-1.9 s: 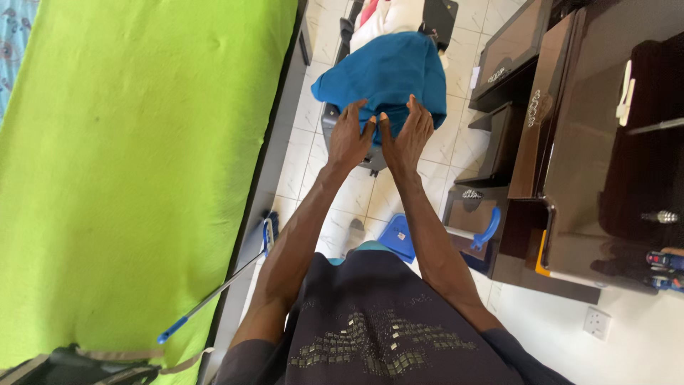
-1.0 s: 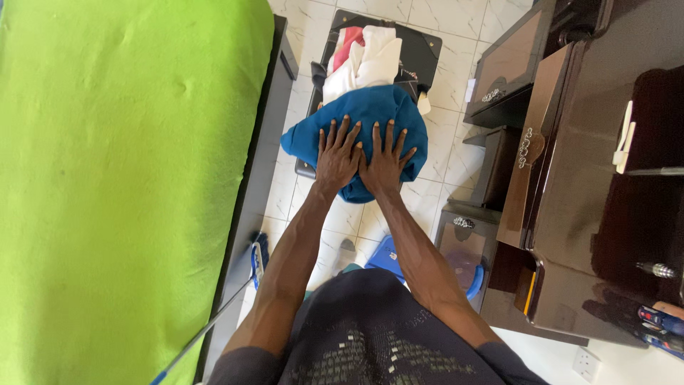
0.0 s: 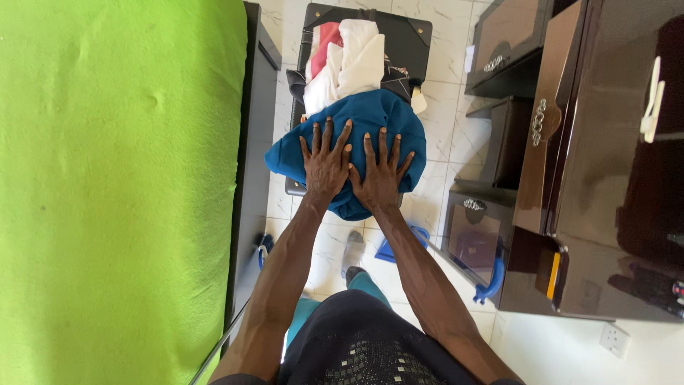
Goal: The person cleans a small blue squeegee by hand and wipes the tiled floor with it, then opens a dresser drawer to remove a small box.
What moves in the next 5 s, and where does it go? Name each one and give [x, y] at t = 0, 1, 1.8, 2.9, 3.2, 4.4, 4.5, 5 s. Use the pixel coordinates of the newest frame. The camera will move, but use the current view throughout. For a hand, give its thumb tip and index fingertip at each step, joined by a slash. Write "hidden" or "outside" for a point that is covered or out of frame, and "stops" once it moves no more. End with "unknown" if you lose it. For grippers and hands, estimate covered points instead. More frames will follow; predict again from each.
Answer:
black suitcase piled with clothes: [356, 105] [310, 231] [310, 297] outside outside outside outside outside
left hand: [350, 147]/[348, 124] [309, 255]/[308, 234] [310, 318]/[310, 297] outside outside outside outside outside
right hand: [348, 165]/[367, 137] [308, 267]/[328, 243] [312, 326]/[329, 303] outside outside outside outside outside

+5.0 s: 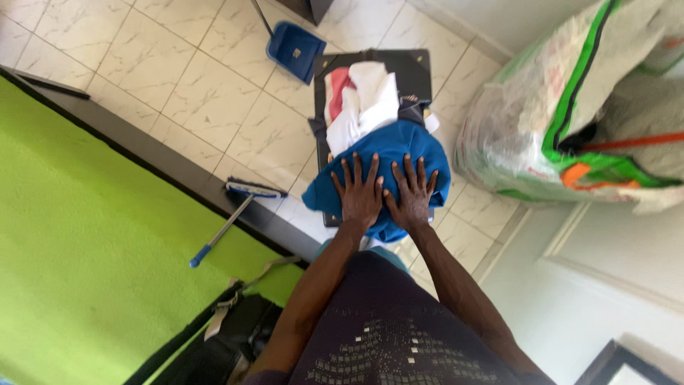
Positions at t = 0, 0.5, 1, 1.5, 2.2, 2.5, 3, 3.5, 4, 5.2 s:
black suitcase piled with clothes: [374, 139] [402, 154] [412, 161] [415, 159] [455, 138] [462, 121] [475, 85] [499, 47] [514, 22] [520, 13]
left hand: [382, 179]/[376, 155] [401, 205]/[404, 180] [411, 214]/[416, 190] [419, 205]/[425, 181] [479, 171]/[483, 146] [494, 148]/[499, 122] [510, 91]/[518, 65] [531, 36]/[542, 8] outside outside
right hand: [384, 192]/[394, 163] [398, 218]/[417, 195] [405, 226]/[428, 205] [414, 217]/[436, 197] [478, 182]/[499, 160] [493, 159]/[515, 137] [509, 100]/[533, 79] [526, 43]/[551, 25] outside outside

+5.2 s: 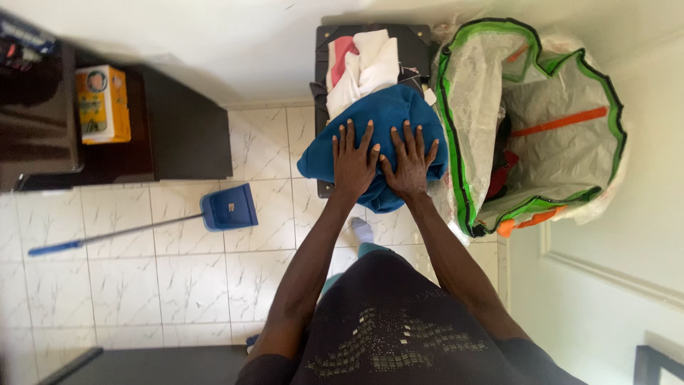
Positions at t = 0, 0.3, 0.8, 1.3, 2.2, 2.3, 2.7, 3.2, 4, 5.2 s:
blue long-handled dustpan: [229, 207] [229, 207] [229, 207] [229, 207] [229, 207] [229, 207] [229, 207] [229, 207] [188, 231] [142, 257]
left hand: [379, 146]/[370, 122] [350, 170]/[334, 148] [265, 240]/[256, 221] [167, 296]/[161, 276] [58, 376]/[56, 359] [51, 372]/[50, 356] [33, 346]/[38, 329] [5, 301]/[26, 283] [9, 270]/[32, 261] outside
right hand: [381, 156]/[394, 128] [377, 166]/[395, 134] [322, 205]/[323, 180] [208, 263]/[206, 250] [82, 346]/[76, 341] [77, 343]/[70, 339] [48, 320]/[40, 316] [35, 279]/[22, 266] [64, 259]/[44, 243] [30, 331]/[24, 331]

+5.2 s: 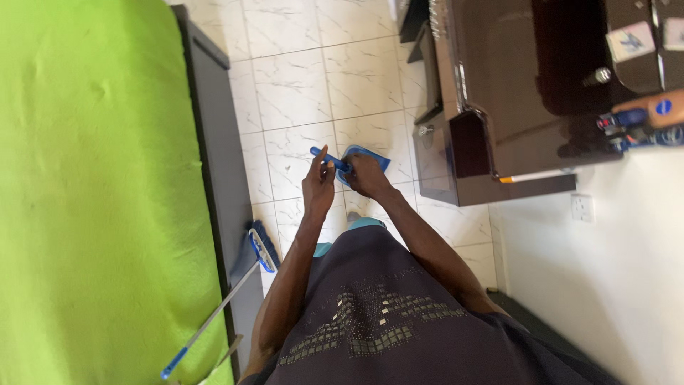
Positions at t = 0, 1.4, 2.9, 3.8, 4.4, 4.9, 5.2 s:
blue long-handled dustpan: [363, 164] [312, 160] [321, 173] stops
left hand: [332, 166]/[324, 149] [271, 183]/[259, 175] [238, 234]/[235, 224] [178, 324]/[180, 309] outside/[170, 375] outside outside
right hand: [348, 175]/[346, 166] [286, 180]/[273, 163] [248, 223]/[240, 204] [199, 307]/[194, 294] [197, 364]/[192, 351] outside outside

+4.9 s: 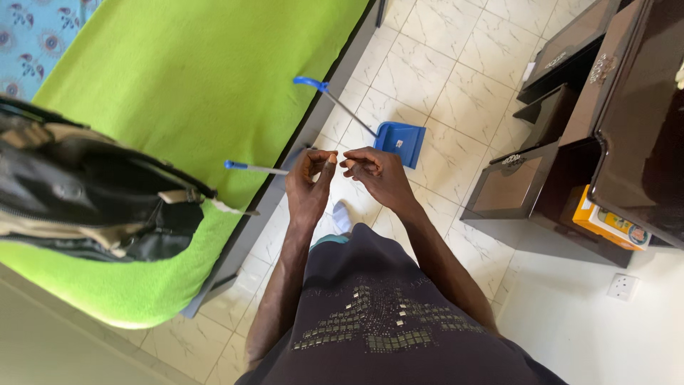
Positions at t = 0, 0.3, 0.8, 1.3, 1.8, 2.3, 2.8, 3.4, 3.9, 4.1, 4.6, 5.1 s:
black and beige backpack: [85, 192] [85, 192] [85, 192] [85, 192] [85, 192] [82, 171] [78, 176] [87, 200] [236, 249] [299, 274] [418, 323] [515, 318]
left hand: [335, 159]/[331, 158] [314, 212]/[308, 209] [259, 262]/[245, 267] [87, 258]/[76, 254] outside outside outside outside [112, 268]/[95, 275] [232, 307]/[248, 324] [460, 363]/outside [618, 347]/[668, 376]
right hand: [352, 165]/[346, 154] [333, 213]/[328, 201] [274, 269]/[271, 252] [128, 247]/[115, 227] outside outside outside outside [165, 287]/[121, 278] [279, 328]/[272, 324] outside [605, 374]/[653, 377]

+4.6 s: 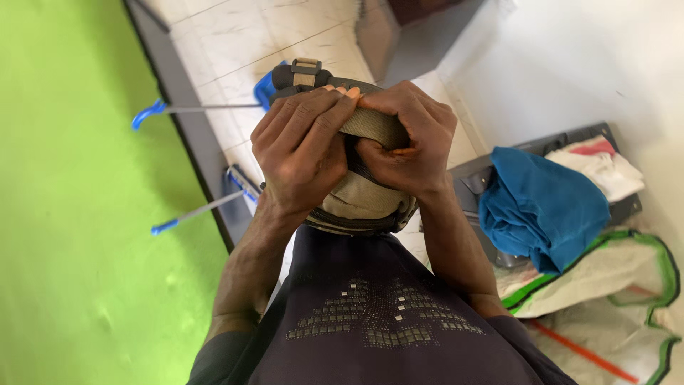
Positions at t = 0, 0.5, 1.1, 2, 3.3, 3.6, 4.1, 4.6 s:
black and beige backpack: [353, 155] [398, 97] [428, 60] [459, 71] [448, 92] stops
left hand: [334, 116]/[350, 100] outside outside [499, 12]/outside [472, 57]/[485, 47] [478, 59]/[492, 44] [494, 29]/[501, 19] [491, 4]/outside
right hand: [365, 129]/[366, 98] [446, 23]/outside outside [513, 12]/outside [484, 56]/[496, 43] [488, 54]/[497, 46] [496, 39]/[511, 30] [479, 26]/[486, 20]

